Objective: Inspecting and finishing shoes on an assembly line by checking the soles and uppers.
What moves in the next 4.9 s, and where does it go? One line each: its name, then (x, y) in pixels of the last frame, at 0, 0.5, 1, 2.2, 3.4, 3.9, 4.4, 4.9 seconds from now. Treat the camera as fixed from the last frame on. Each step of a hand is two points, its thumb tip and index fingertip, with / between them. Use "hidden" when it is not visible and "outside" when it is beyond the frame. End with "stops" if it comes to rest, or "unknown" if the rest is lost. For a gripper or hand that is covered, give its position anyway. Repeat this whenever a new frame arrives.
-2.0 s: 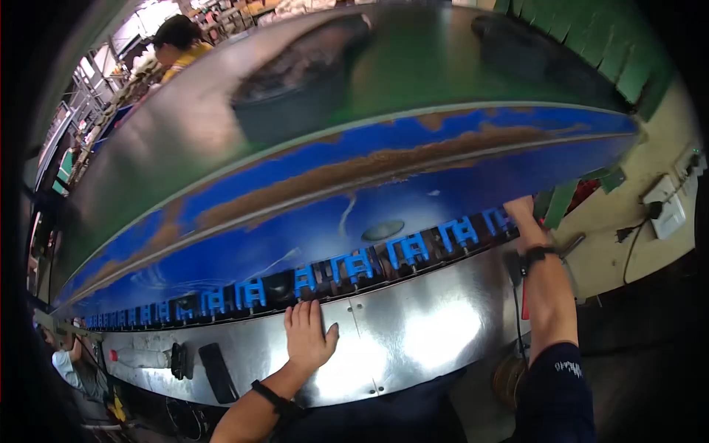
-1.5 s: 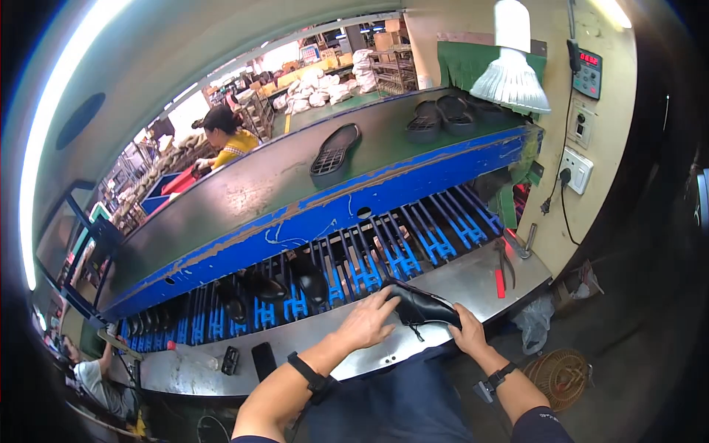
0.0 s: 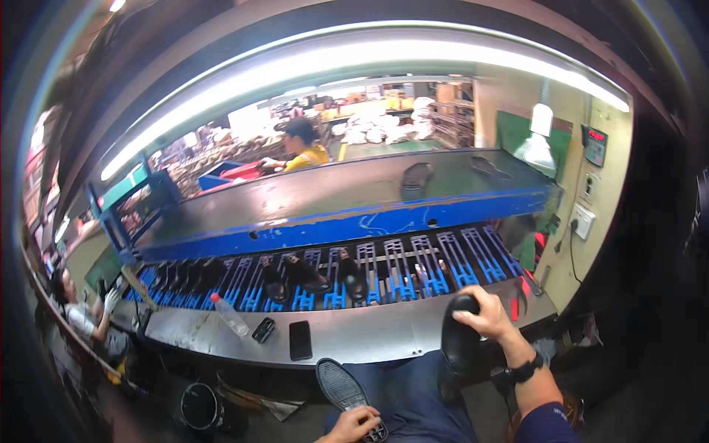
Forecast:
black leather lace-up shoe: (460, 343) (444, 390) (438, 398) (400, 412) (434, 395) (432, 397) (400, 386) (370, 401)
black rubber sole: (348, 396) (360, 400) (356, 386) (377, 380) (414, 377) (416, 378) (377, 379) (374, 363)
left hand: (382, 427)/(377, 417) (332, 360)/(341, 359) (309, 352)/(348, 343) (357, 374)/(394, 366) (430, 399)/(408, 351) (416, 395)/(409, 355) (406, 384)/(380, 356) (354, 378)/(378, 370)
right hand: (458, 316)/(462, 297) (453, 371)/(432, 371) (449, 386)/(431, 392) (419, 401)/(395, 402) (445, 378)/(417, 383) (443, 381)/(413, 396) (422, 379)/(404, 386) (375, 383)/(372, 353)

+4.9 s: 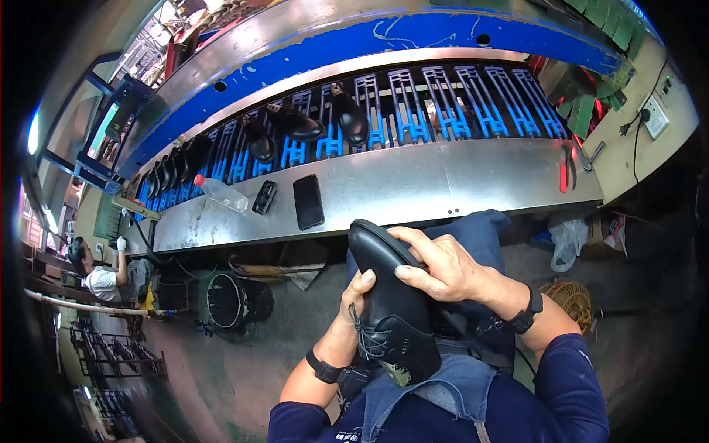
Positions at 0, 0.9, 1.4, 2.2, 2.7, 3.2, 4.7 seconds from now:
black leather lace-up shoe: (392, 305) (422, 302) (423, 237) (437, 223) (435, 218) (457, 263) (438, 266)
black rubber sole: (397, 246) (447, 282) (423, 278) (441, 238) (437, 235) (456, 282) (466, 247)
left hand: (369, 272)/(402, 250) (395, 248)/(428, 252) (383, 278)/(393, 247) (439, 246)/(428, 229) (440, 229)/(435, 209) (450, 260)/(459, 243) (426, 253)/(438, 236)
right hand: (399, 280)/(394, 230) (463, 337)/(454, 305) (416, 260)/(414, 200) (448, 248)/(452, 222) (446, 238)/(451, 214) (465, 265)/(446, 255) (477, 275)/(478, 225)

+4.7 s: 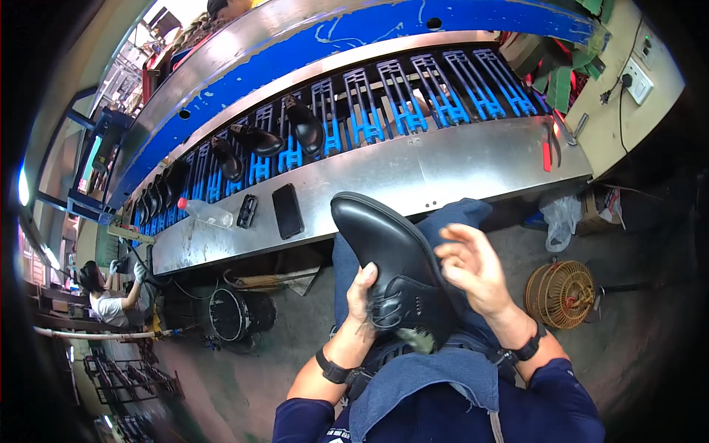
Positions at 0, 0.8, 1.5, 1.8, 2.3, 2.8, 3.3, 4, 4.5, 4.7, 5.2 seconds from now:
black leather lace-up shoe: (397, 271) (426, 264) (396, 267) (452, 282) (465, 288) (367, 135) (344, 127) (318, 119) stops
black rubber sole: (425, 249) (419, 242) (414, 237) (464, 257) (475, 265) (389, 128) hidden hidden hidden hidden hidden
black leather lace-up shoe: hidden hidden hidden hidden hidden hidden hidden (418, 179) (435, 264) (434, 305) (455, 293)
black rubber sole: hidden hidden hidden hidden hidden hidden (351, 8) outside (363, 269) (370, 274) (337, 295)
left hand: (378, 261)/(397, 240) (432, 256)/(408, 208) (384, 249)/(387, 238) (421, 291)/(410, 269) (430, 306)/(469, 267) (370, 129)/(367, 126) (347, 147)/(338, 133) outside (378, 320)/(371, 305) (340, 261)/(323, 245) (283, 265)/(306, 245)
right hand: (433, 281)/(436, 225) (426, 234)/(425, 190) (437, 278)/(436, 248) (515, 274)/(494, 264) (504, 257)/(482, 267) (499, 119)/(492, 123) (505, 90)/(510, 87) (452, 218)/(465, 199) (427, 215)/(428, 184) (419, 255)/(421, 243) (479, 273)/(442, 285)

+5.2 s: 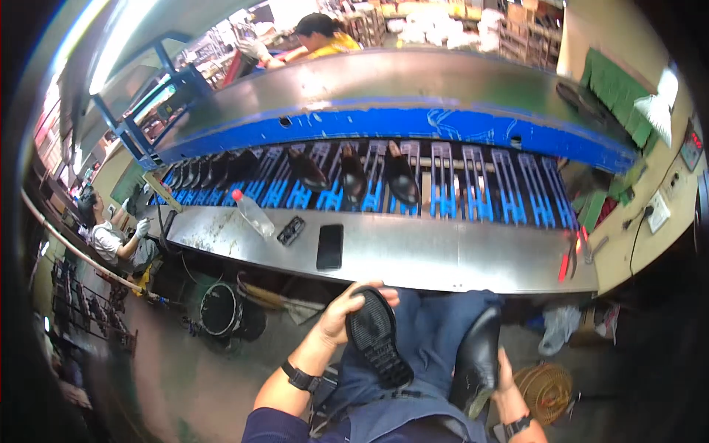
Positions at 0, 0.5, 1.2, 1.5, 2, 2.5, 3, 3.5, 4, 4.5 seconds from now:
black leather lace-up shoe: (477, 360) (439, 377) (454, 348) (457, 342) (450, 330) (447, 327) (495, 335) (474, 352) (449, 372) (446, 372)
black rubber sole: (377, 336) (401, 336) (382, 323) (382, 323) (382, 323) (382, 323) (392, 336) (418, 339) (428, 338) (431, 334)
left hand: (358, 294)/(381, 284) (383, 300)/(428, 308) (437, 340)/(453, 327) (457, 353)/(456, 328) (454, 348)/(429, 315) (425, 300)/(457, 308) (367, 291)/(372, 292) (386, 290)/(432, 296) (424, 320)/(458, 326) (428, 324)/(459, 324)
right hand: (502, 347)/(468, 352) (465, 363)/(431, 357) (477, 323)/(466, 316) (488, 330)/(469, 320) (474, 329)/(475, 314) (516, 306)/(493, 294) (538, 321)/(477, 317) (495, 343)/(465, 347) (477, 371)/(444, 359) (471, 369)/(444, 366)

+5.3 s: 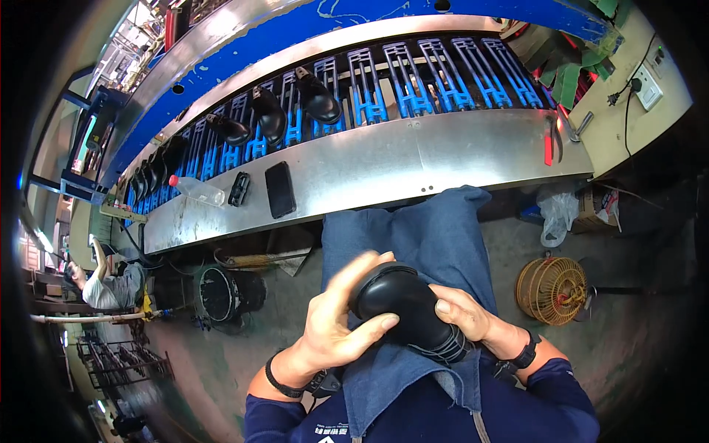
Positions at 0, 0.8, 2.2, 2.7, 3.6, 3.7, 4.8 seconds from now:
black leather lace-up shoe: (410, 310) (458, 283) (393, 295) (391, 288) (408, 218) (407, 213) (419, 213)
black rubber sole: (379, 274) (425, 246) (383, 221) (392, 247) (412, 272) (411, 269) (408, 252)
left hand: (388, 313)/(378, 257) (428, 272)/(426, 217) (351, 255)/(398, 231) (344, 248)/(395, 246) (413, 266)/(395, 232) (410, 264)/(396, 232) (413, 249)/(410, 208)
right hand: (435, 303)/(418, 308) (475, 258)/(433, 262) (394, 247)/(385, 211) (432, 315)/(417, 284) (405, 227)/(408, 196) (421, 213)/(420, 193) (420, 224)/(404, 206)

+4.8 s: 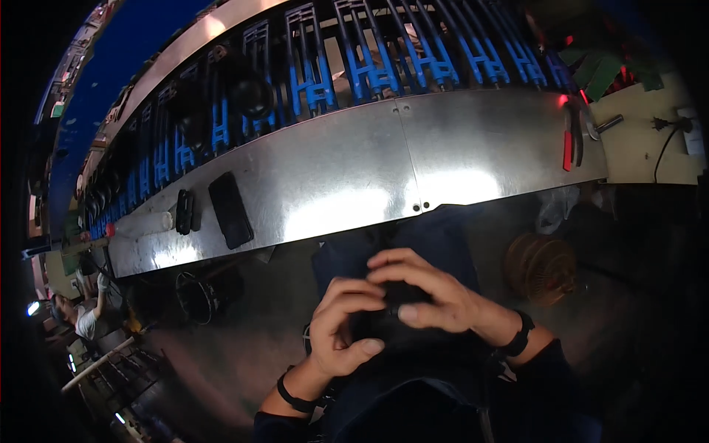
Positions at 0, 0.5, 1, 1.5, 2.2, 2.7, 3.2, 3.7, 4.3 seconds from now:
black leather lace-up shoe: (397, 301) (429, 353) (460, 371) (424, 364) (390, 344) (452, 310) (456, 296) (445, 293) (453, 290)
black rubber sole: (382, 328) (413, 379) (431, 390) (376, 357) (410, 297) (494, 293) (493, 271) hidden hidden
left hand: (388, 359)/(383, 300) (401, 376)/(409, 302) (414, 374)/(424, 351) (422, 378)/(351, 324) (372, 333)/(382, 293) (424, 335)/(433, 288) (425, 323)/(432, 278) (429, 316)/(425, 278) (441, 317)/(436, 276)
right hand: (398, 318)/(375, 282) (434, 369)/(424, 352) (514, 372)/(455, 318) (452, 404)/(445, 311) (390, 353)/(419, 299) (498, 276)/(477, 276) (510, 260)/(487, 258) (557, 228)/(555, 216) unknown

